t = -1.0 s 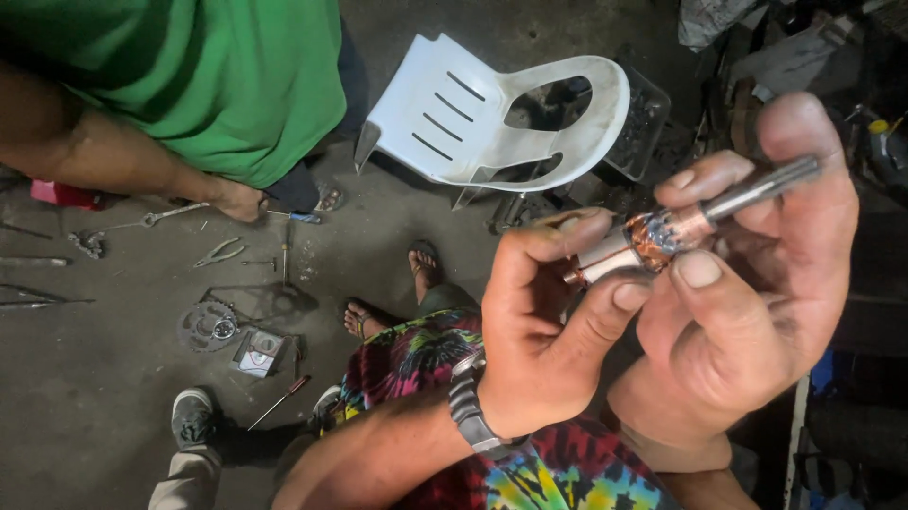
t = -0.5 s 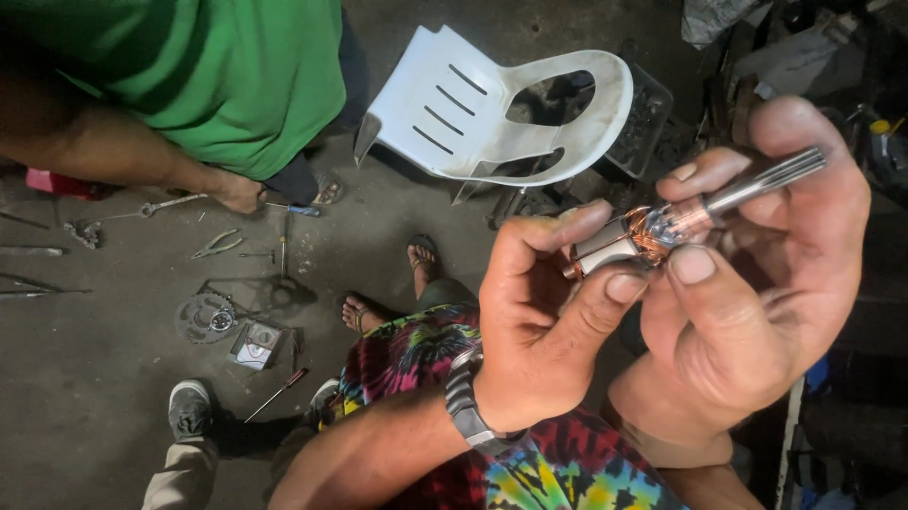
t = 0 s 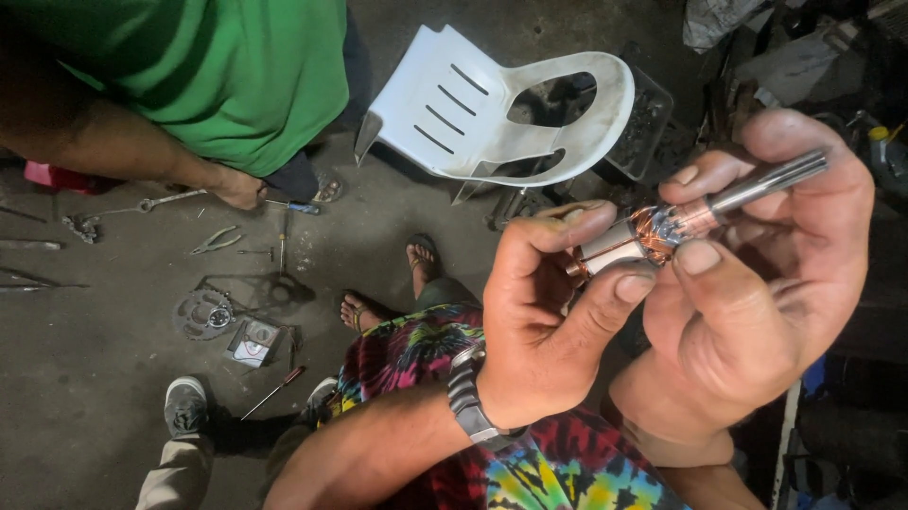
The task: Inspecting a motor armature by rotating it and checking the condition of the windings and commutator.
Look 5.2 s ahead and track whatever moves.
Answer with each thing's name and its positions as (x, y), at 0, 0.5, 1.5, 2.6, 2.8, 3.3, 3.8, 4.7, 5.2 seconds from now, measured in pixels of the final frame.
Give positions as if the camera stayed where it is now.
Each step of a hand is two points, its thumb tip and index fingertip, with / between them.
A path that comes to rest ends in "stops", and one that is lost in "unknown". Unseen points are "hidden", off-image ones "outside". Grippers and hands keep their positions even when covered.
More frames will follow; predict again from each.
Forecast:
motor armature with copper windings and steel shaft: (672, 225) (667, 220) (655, 215) (664, 220) (666, 220) (670, 226) (669, 227) (678, 233) (652, 210)
left hand: (629, 287)/(591, 231) (624, 282)/(587, 229) (619, 282)/(576, 230) (621, 283)/(584, 227) (628, 286)/(581, 229) (622, 284)/(594, 225) (580, 247)/(604, 242) (610, 265)/(620, 228) (589, 249)/(596, 229)
right hand: (695, 244)/(770, 137) (689, 225)/(765, 138) (684, 232)/(744, 126) (692, 239)/(759, 123) (697, 241)/(756, 131) (703, 245)/(768, 130) (707, 229)/(755, 141) (771, 181)/(718, 174) (678, 223)/(698, 157)

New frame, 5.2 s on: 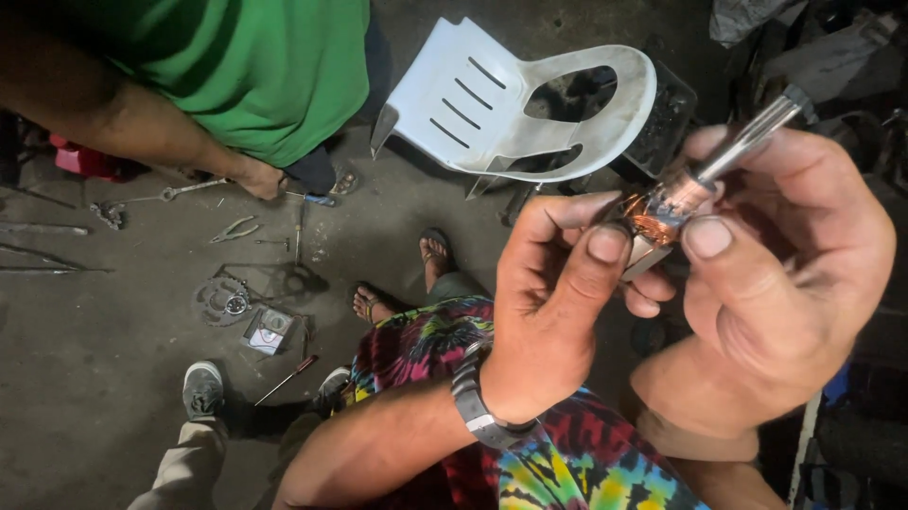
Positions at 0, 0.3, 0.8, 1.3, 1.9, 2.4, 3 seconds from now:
motor armature with copper windings and steel shaft: (674, 204) (682, 206) (683, 212) (683, 213) (681, 221) (676, 214) (670, 205)
left hand: (608, 242)/(614, 223) (631, 260)/(611, 218) (634, 264)/(607, 224) (644, 273)/(604, 220) (645, 281)/(605, 226) (629, 270)/(600, 216) (622, 262)/(595, 211)
right hand: (701, 218)/(725, 149) (707, 229)/(733, 153) (705, 224)/(725, 163) (689, 234)/(721, 162) (690, 242)/(722, 180) (698, 229)/(723, 175) (687, 218)/(726, 163)

